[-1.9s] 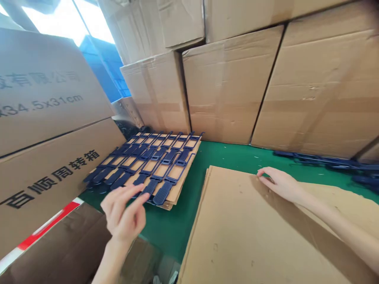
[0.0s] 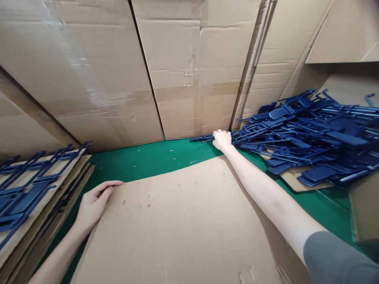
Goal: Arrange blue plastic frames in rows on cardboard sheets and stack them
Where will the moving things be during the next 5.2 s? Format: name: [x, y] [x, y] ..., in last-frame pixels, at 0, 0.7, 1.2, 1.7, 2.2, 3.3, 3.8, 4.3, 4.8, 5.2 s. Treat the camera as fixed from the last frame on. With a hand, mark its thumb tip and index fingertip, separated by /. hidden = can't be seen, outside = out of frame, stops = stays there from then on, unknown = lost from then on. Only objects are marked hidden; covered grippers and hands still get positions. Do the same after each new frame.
blue plastic frame with flat paddle: [218, 137] [178, 150] stops
right hand: [211, 140]/[214, 136] [243, 135]/[233, 123] [249, 134]/[243, 126] [229, 139]/[226, 133] [229, 147]/[227, 130] [233, 139]/[229, 133] [229, 140]/[223, 136] [208, 152]/[205, 142] [203, 150]/[203, 150] [215, 152]/[207, 145]

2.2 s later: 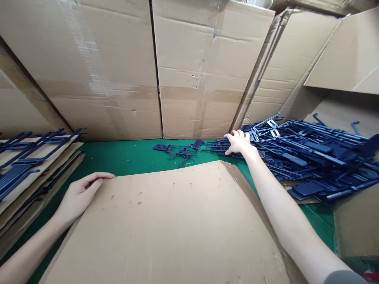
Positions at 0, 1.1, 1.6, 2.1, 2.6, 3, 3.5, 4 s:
right hand: [226, 153]/[225, 137] [231, 146]/[227, 140] [227, 146]/[222, 142] [205, 156]/[203, 145] [201, 153]/[200, 153] [212, 157]/[205, 149] [217, 156]/[208, 154] [214, 149]/[213, 148]

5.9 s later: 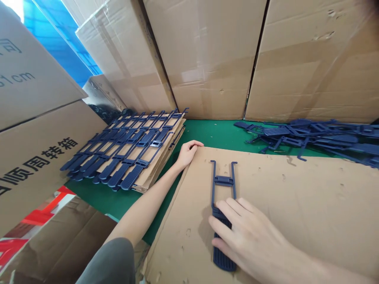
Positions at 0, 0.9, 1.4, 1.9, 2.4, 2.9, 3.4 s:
blue plastic frame with ribbed paddle: [224, 209] [226, 191] [210, 204] [224, 190] [211, 198] [212, 199] [215, 203]
right hand: [213, 239]/[217, 229] [231, 187]/[220, 192] [216, 235]/[211, 227] [231, 200]/[220, 206] [229, 202]/[219, 207] [229, 211]/[223, 217] [229, 208]/[229, 219]

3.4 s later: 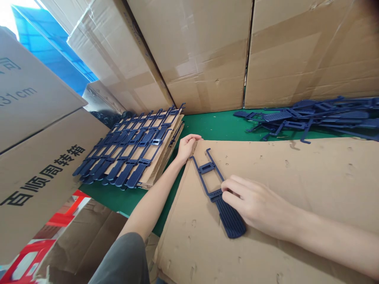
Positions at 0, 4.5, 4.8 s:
blue plastic frame with ribbed paddle: [217, 193] [192, 170] [192, 170]
left hand: [197, 139]/[201, 139] [197, 135]/[199, 131] [194, 136]/[195, 132]

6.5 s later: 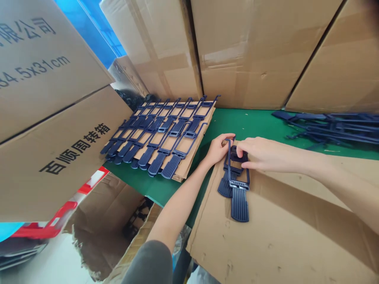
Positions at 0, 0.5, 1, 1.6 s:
blue plastic frame with ribbed paddle: [239, 181] [226, 232] [224, 232] [216, 217]
right hand: [240, 162]/[243, 159] [232, 202]/[230, 204] [232, 204]/[233, 202] [223, 191]/[228, 191]

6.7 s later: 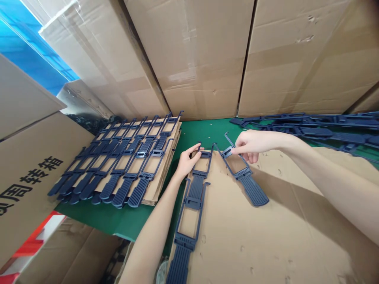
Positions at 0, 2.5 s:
blue plastic frame with ribbed paddle: [242, 172] [227, 173]
right hand: [230, 154]/[245, 159] [224, 153]/[219, 162]

